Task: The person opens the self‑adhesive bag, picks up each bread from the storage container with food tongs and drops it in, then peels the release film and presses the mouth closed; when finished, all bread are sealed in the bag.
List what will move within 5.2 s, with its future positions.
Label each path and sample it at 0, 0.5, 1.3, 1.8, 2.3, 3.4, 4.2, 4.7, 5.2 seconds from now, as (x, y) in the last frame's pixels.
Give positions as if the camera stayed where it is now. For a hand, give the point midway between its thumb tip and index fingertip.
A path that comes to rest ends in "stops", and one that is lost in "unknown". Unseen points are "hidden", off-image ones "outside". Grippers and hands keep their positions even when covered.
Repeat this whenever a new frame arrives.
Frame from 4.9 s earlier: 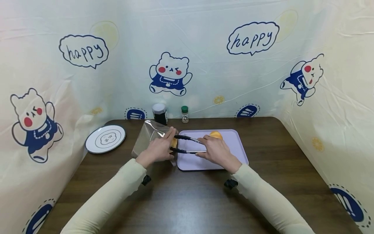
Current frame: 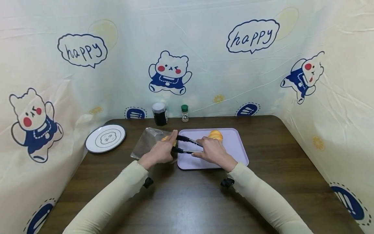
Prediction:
black-tipped metal tongs: (188, 146) (188, 146) (188, 146) (193, 145) (202, 143) (230, 138) (235, 140) (234, 139) (224, 138)
golden croissant bread: (216, 136) (216, 136) (216, 136) (216, 136) (216, 136) (216, 136) (216, 136) (213, 137) (201, 136)
right hand: (189, 149) (189, 149) (189, 149) (194, 147) (205, 145) (233, 140) (237, 141) (236, 141) (227, 140)

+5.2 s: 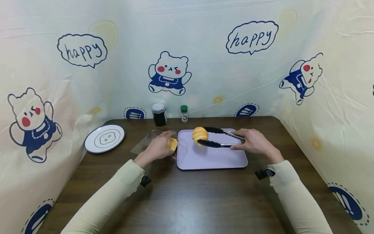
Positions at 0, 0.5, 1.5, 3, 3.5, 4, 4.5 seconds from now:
black-tipped metal tongs: (223, 138) (208, 145) (199, 147) (193, 145) (192, 146) (192, 145) (197, 142)
golden croissant bread: (200, 136) (184, 146) (179, 148) (176, 144) (176, 146) (175, 143) (174, 141)
right hand: (226, 140) (211, 145) (202, 147) (195, 147) (194, 147) (193, 146) (199, 144)

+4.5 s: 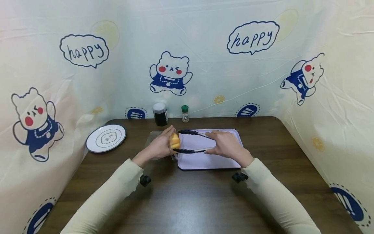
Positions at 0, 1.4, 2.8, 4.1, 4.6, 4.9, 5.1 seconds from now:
black-tipped metal tongs: (198, 142) (253, 132) (256, 138) (259, 143) stops
clear self-adhesive bag: (155, 139) (158, 140) (162, 143) (173, 138) (176, 141) stops
golden croissant bread: (175, 141) (173, 143) (170, 140) (182, 127) (186, 127) stops
left hand: (168, 141) (167, 139) (163, 135) (173, 120) (177, 122) stops
right hand: (200, 144) (251, 134) (255, 143) (195, 150) (184, 143) (183, 140) (185, 139)

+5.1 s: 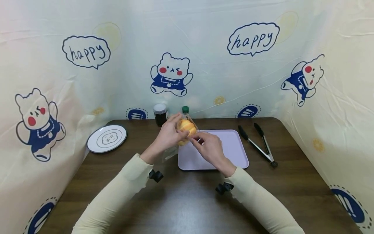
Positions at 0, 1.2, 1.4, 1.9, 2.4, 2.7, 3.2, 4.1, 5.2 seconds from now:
clear self-adhesive bag: (178, 142) (197, 131) (196, 129) (197, 131) (201, 131) (202, 131) (194, 133) (187, 131) (187, 136)
golden croissant bread: (182, 142) (204, 142) (201, 137) (200, 141) (213, 139) (213, 139) (188, 144) (178, 142) (178, 147)
golden croissant bread: (188, 128) (195, 129) (194, 126) (197, 132) (204, 134) (204, 132) (195, 135) (187, 134) (189, 139)
left hand: (179, 123) (177, 128) (174, 125) (173, 121) (179, 131) (181, 134) (177, 125) (172, 120) (177, 120)
right hand: (185, 139) (204, 119) (206, 119) (210, 119) (213, 116) (214, 115) (210, 119) (205, 126) (209, 119)

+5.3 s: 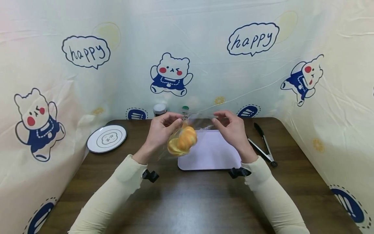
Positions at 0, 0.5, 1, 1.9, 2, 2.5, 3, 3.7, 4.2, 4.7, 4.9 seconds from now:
clear self-adhesive bag: (186, 136) (182, 142) (181, 144) (182, 145) (182, 145) (182, 145) (185, 139) (184, 135) (182, 132) stops
golden croissant bread: (176, 148) (177, 151) (177, 152) (176, 154) (177, 154) (176, 154) (178, 150) (173, 144) (170, 143) stops
golden croissant bread: (187, 139) (188, 141) (188, 143) (189, 146) (189, 146) (188, 146) (189, 140) (184, 137) (181, 135) stops
thin release film strip: hidden hidden hidden hidden hidden (193, 121) (198, 116) (209, 114) (231, 114) (250, 113) (252, 115)
left hand: (177, 119) (180, 120) (182, 123) (183, 125) (184, 125) (183, 124) (177, 122) (169, 118) (164, 116) (162, 114) (161, 114)
right hand: (208, 118) (186, 119) (181, 119) (185, 119) (186, 119) (189, 115) (203, 108) (229, 104) (241, 105) (249, 106) (251, 108)

